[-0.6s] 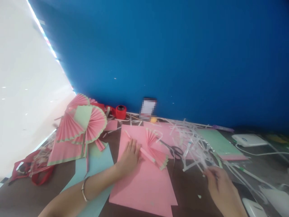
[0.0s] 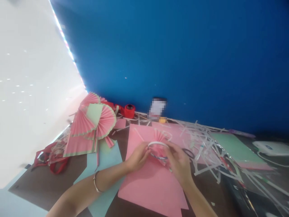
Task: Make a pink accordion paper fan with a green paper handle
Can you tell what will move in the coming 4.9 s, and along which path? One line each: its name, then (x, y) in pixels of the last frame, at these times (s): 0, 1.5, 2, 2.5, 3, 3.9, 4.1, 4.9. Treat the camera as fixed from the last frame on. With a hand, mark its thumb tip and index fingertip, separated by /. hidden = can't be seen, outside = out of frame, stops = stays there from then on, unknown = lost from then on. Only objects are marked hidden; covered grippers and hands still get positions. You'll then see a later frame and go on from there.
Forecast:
white double-sided tape roll: (159, 152) (162, 183) (160, 185) (159, 187) (159, 189) (173, 177) (171, 188) (146, 184)
narrow pleated pink paper strip: (141, 138) (145, 145) (144, 147) (140, 146) (139, 142) (144, 147) (142, 147) (146, 138)
left hand: (150, 150)/(152, 144) (142, 141)/(129, 126) (139, 139)/(131, 124) (140, 138)/(132, 137) (140, 137)/(137, 135) (145, 142)/(147, 136) (142, 139)/(141, 136) (139, 134)/(140, 135)
right hand: (166, 146)/(164, 144) (170, 170)/(167, 168) (168, 174)/(165, 172) (166, 176)/(163, 173) (167, 176)/(164, 174) (181, 161)/(179, 160) (178, 169)/(175, 167) (147, 170)/(145, 167)

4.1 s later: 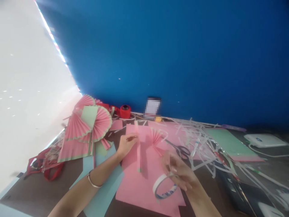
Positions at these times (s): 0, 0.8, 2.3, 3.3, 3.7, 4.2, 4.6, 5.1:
white double-sided tape roll: (165, 186) (141, 184) (142, 149) (141, 146) (142, 147) (144, 151) (157, 143) hidden
narrow pleated pink paper strip: (138, 146) (141, 138) (143, 137) hidden hidden (141, 139) (143, 139) (143, 138)
left hand: (138, 139)/(137, 136) (135, 134)/(136, 135) (132, 132)/(133, 133) (135, 134)/(141, 136) (136, 136)/(140, 137) (131, 132)/(135, 136) (129, 129)/(132, 133) (128, 128)/(130, 133)
right hand: (172, 166)/(169, 164) (143, 170)/(141, 167) (137, 137)/(138, 137) (136, 133)/(139, 134) (136, 134)/(139, 135) (139, 142)/(140, 143) (150, 140)/(146, 141) (156, 143)/(147, 140)

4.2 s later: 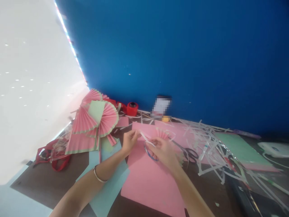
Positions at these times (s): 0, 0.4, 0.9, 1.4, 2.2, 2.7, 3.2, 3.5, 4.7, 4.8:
white double-sided tape roll: (153, 151) (167, 144) hidden hidden hidden (166, 139) stops
narrow pleated pink paper strip: (148, 139) (151, 139) (151, 138) (151, 138) (149, 133) (147, 137) (147, 137) (146, 135) (143, 134) (143, 134)
left hand: (139, 130)/(142, 135) (137, 127)/(139, 132) (135, 126)/(136, 131) (135, 125)/(136, 131) (145, 135)/(144, 128) (142, 131)/(143, 130) (140, 130)/(140, 128) (140, 129)/(141, 128) (141, 131)/(140, 128) (141, 131)/(140, 128)
right hand: (147, 142)/(148, 142) (160, 141)/(155, 140) (164, 143)/(155, 140) (165, 145)/(155, 141) (157, 144)/(149, 139) (163, 145)/(153, 139) (163, 143)/(151, 136) (164, 143)/(152, 135) (164, 145)/(152, 140) (166, 146)/(153, 140)

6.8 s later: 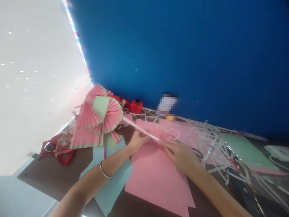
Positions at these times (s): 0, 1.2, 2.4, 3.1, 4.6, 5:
white double-sided tape roll: hidden (175, 143) hidden (170, 146) (180, 147) (176, 151)
narrow pleated pink paper strip: (144, 131) (144, 133) (142, 133) (143, 132) (138, 135) (139, 121)
left hand: (153, 137)/(151, 132) (149, 130)/(151, 131) (152, 135)/(151, 132) (147, 128)/(153, 130) (154, 136)/(154, 138) (143, 114)/(144, 114)
right hand: (167, 145)/(159, 141) (171, 147)/(158, 140) (162, 143)/(160, 136) (165, 140)/(163, 141) (167, 147)/(164, 147) (183, 140)/(186, 129)

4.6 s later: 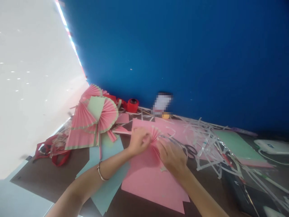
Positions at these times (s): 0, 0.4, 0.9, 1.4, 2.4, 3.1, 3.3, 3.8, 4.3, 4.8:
white double-sided tape roll: (174, 143) (170, 148) (172, 146) (176, 144) (183, 140) stops
narrow pleated pink paper strip: (135, 133) (133, 120) (135, 129) (144, 137) (148, 139) (165, 124) (173, 123) (169, 127) (161, 126) (157, 125)
left hand: (149, 134)/(150, 136) (138, 112)/(139, 113) (125, 106)/(127, 108) (132, 111)/(134, 113) (137, 121)/(144, 125) (146, 129)/(149, 128) (155, 143)/(155, 142) (157, 148)/(157, 151) (155, 148)/(159, 150) (154, 151)/(158, 154)
right hand: (162, 144)/(159, 144) (177, 137)/(180, 127) (177, 138)/(178, 134) unknown

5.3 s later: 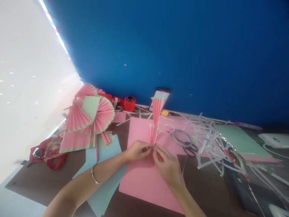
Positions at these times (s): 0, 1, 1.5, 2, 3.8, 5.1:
narrow pleated pink paper strip: (156, 122) (169, 134) (158, 139) (155, 123) (139, 130) (141, 134)
bow-shaped pleated pink paper: (151, 137) (151, 137) (151, 137) (151, 137) (151, 139) (158, 135)
white tape backing strip: hidden (177, 132) (196, 143) (238, 155) hidden hidden
left hand: (151, 150)/(155, 152) (155, 153)/(155, 157) (133, 139)/(133, 140) (129, 135)/(130, 137) (141, 129)/(138, 134) (144, 134)/(141, 137)
right hand: (156, 152)/(152, 148) (174, 144)/(170, 140) (215, 146)/(213, 146) (237, 153)/(254, 147) (150, 141)/(152, 142) (159, 129)/(158, 128)

